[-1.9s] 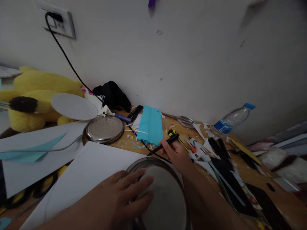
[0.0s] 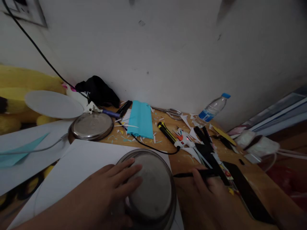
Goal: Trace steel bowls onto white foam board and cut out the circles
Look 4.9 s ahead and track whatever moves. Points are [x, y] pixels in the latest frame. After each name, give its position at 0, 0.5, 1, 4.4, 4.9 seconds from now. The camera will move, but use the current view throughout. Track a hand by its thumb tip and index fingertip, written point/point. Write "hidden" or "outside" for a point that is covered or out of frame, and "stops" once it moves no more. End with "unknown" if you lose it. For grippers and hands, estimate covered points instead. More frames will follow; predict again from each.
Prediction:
steel bowl: [146, 188] [146, 193] [146, 193] [140, 199] [140, 199]
black pen: [196, 174] [211, 216] hidden hidden [210, 215]
left hand: [123, 213]/[145, 180] [126, 207]/[143, 179] [125, 211]/[143, 180] [125, 187]/[143, 182] [126, 188]/[142, 182]
right hand: [191, 168]/[189, 173] [203, 207]/[198, 215] unknown

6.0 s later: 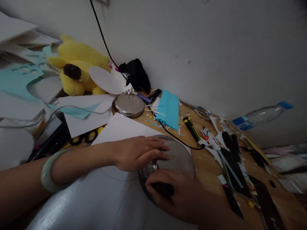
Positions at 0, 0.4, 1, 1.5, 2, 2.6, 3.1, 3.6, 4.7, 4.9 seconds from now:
steel bowl: [170, 161] [167, 161] [169, 169] [165, 167] [167, 162] [170, 167] [170, 187] hidden [175, 103] [175, 103]
black pen: [161, 188] [186, 176] [138, 141] [137, 147] [153, 123] [198, 127] [186, 149] hidden [203, 159] [212, 168]
white foam board with traced circles: [120, 192] [120, 192] [120, 192] [120, 192] [120, 192] [120, 192] [120, 192] [120, 192] [141, 188] [146, 191]
left hand: [161, 154]/[170, 160] [159, 155]/[169, 160] [166, 181]/[174, 173] [155, 179]/[166, 166] [167, 190]/[174, 175] [168, 193]/[174, 175] [134, 134]/[135, 123] [122, 120]/[125, 119] [123, 122]/[127, 118] [128, 125]/[131, 118]
right hand: [153, 188]/[148, 192] [158, 178]/[155, 185] [133, 137]/[134, 144] [132, 148]/[135, 153] [150, 117]/[153, 127] [194, 125]/[188, 124] [171, 199]/[178, 165] unknown

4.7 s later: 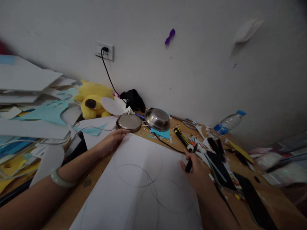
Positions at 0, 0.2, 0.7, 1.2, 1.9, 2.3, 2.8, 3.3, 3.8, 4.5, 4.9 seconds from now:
black pen: [191, 160] [206, 171] [231, 183] [225, 180] [230, 182] [221, 181] [206, 194] [218, 199] stops
white foam board with traced circles: [144, 188] [148, 190] [150, 174] [149, 158] [152, 168] [147, 174] [141, 174] [142, 177] [142, 179] [145, 178] [150, 176]
yellow and black utility knife: [181, 137] [181, 137] [181, 137] [181, 137] [181, 137] [181, 137] [181, 137] [181, 137] [181, 137] [182, 137] [179, 131]
left hand: [128, 134]/[130, 132] [131, 136]/[133, 132] [122, 128]/[124, 125] unknown
right hand: [182, 161]/[184, 154] [190, 168]/[192, 160] [208, 167]/[213, 168] [205, 166]/[210, 169] [209, 167]/[212, 171] [203, 166]/[203, 168] [213, 198]/[198, 191] [225, 205]/[224, 198] [221, 176]/[221, 176] [186, 140]/[192, 143] [178, 134]/[183, 135]

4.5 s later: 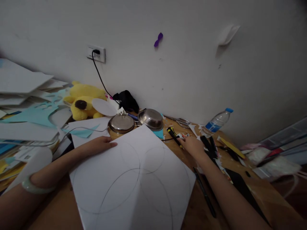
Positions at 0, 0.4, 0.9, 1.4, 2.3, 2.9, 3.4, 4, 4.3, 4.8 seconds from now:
white foam board with traced circles: [135, 178] [140, 174] [142, 175] [144, 179] [146, 188] stops
yellow and black utility knife: [175, 136] [172, 131] [175, 139] [169, 142] [154, 152] [152, 156] [145, 169] [146, 164] [154, 156] [153, 151]
left hand: [118, 144]/[116, 147] [121, 143]/[115, 148] [122, 140]/[116, 145] [121, 146]/[118, 137] [138, 162]/[139, 148] [141, 152]/[143, 150] [145, 159]/[139, 160] [143, 153]/[141, 155] [142, 150]/[141, 153] [144, 157]/[142, 157]
right hand: [179, 138]/[184, 142] [171, 133]/[176, 134] [179, 143]/[175, 140] unknown

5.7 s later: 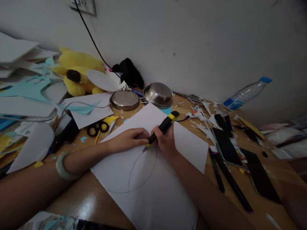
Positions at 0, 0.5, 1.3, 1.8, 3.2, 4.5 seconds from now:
yellow and black utility knife: [162, 129] [162, 129] [162, 131] [163, 131] [169, 132] hidden
left hand: [149, 142]/[147, 141] [149, 142]/[148, 141] [147, 146]/[146, 144] [149, 146]/[147, 144] [153, 144]/[148, 146] [155, 145]/[146, 142]
right hand: [154, 128]/[162, 123] [154, 129]/[162, 124] [148, 136]/[157, 129] [152, 132]/[161, 128] [159, 132]/[168, 130] unknown

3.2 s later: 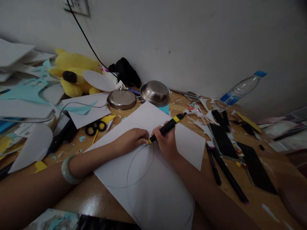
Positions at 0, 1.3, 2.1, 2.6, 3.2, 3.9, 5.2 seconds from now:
yellow and black utility knife: [166, 128] hidden [174, 131] [178, 132] [180, 132] [182, 134] [192, 137]
left hand: [149, 141]/[145, 143] [152, 142]/[144, 139] [156, 138]/[146, 138] [157, 138]/[146, 137] [159, 140]/[148, 139] [163, 140]/[148, 139] [170, 142]/[150, 137]

